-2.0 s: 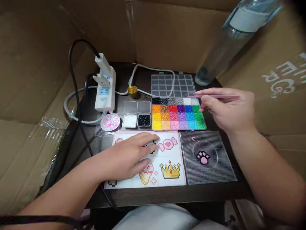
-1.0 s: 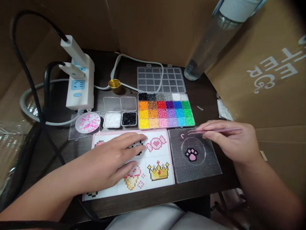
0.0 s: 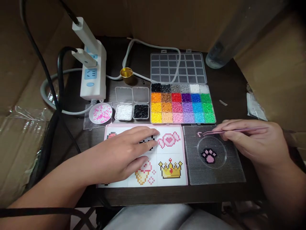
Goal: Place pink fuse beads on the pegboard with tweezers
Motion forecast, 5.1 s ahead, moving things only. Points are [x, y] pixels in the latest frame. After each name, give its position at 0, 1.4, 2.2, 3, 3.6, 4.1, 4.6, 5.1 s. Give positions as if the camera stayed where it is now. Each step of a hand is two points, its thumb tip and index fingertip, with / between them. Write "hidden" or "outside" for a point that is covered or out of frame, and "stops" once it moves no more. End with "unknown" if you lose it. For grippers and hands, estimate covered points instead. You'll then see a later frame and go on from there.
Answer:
pink tweezers: [234, 131] [231, 131] [231, 131] [236, 128] [237, 85] [240, 96] [247, 93] [244, 94]
right hand: [216, 131]/[217, 134] [212, 132]/[212, 133] [213, 133]/[213, 134] [220, 129]/[221, 130] [216, 85]/[215, 86] [221, 90]/[226, 86] [226, 90]/[242, 81] [223, 91]/[233, 86]

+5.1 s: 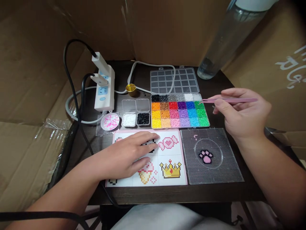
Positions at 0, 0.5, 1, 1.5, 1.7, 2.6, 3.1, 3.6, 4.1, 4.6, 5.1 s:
pink tweezers: [228, 100] [225, 101] [216, 104] [215, 106] [214, 107] [198, 116] [198, 116] [198, 116] [200, 115] [244, 111] [227, 135]
right hand: [211, 99]/[219, 94] [209, 101]/[217, 97] [202, 104]/[211, 104] [197, 107]/[205, 107] [196, 109]/[203, 109] [185, 119]/[185, 120] [184, 119]/[186, 119] [184, 120]/[185, 120] [185, 117]/[189, 119] [225, 112]/[231, 113] [214, 133]/[219, 138]

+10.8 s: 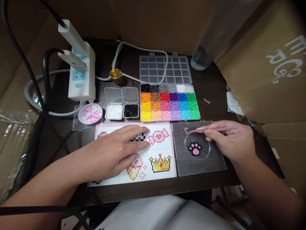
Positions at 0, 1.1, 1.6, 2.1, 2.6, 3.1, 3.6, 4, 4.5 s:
pink tweezers: [213, 130] [217, 128] [209, 104] [191, 111] [190, 112] [190, 113] [196, 112] [222, 109] [225, 130]
right hand: [198, 129]/[204, 134] [207, 127]/[210, 130] [190, 107]/[190, 106] [179, 114]/[178, 113] [180, 114]/[177, 115] [179, 114]/[176, 116] [180, 112]/[181, 114] [205, 108]/[205, 110] [213, 128]/[216, 138]

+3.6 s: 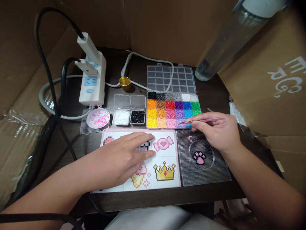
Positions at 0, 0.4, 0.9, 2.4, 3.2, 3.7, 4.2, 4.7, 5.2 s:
pink tweezers: [202, 121] [229, 121] [230, 140] [220, 142] [221, 144] [223, 144] [225, 142] [230, 123] [236, 108]
right hand: [187, 121]/[187, 122] [212, 119]/[212, 120] [218, 137]/[221, 148] [209, 142]/[207, 144] [208, 142]/[208, 143] [210, 142]/[209, 143] [212, 139]/[213, 141] [208, 121]/[210, 121] [226, 104]/[225, 105]

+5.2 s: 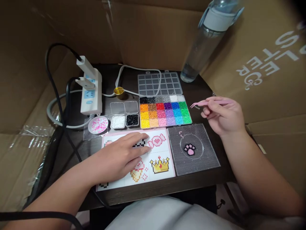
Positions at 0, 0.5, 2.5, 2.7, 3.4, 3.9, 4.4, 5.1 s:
pink tweezers: [211, 103] [216, 101] [209, 114] [204, 114] [182, 109] [182, 110] [179, 111] [178, 111]
right hand: [203, 100]/[204, 102] [207, 99]/[209, 100] [200, 110]/[200, 115] [191, 113]/[188, 116] [171, 110]/[169, 110] [169, 110]/[169, 111] [168, 111]/[167, 112] [168, 112]/[166, 112]

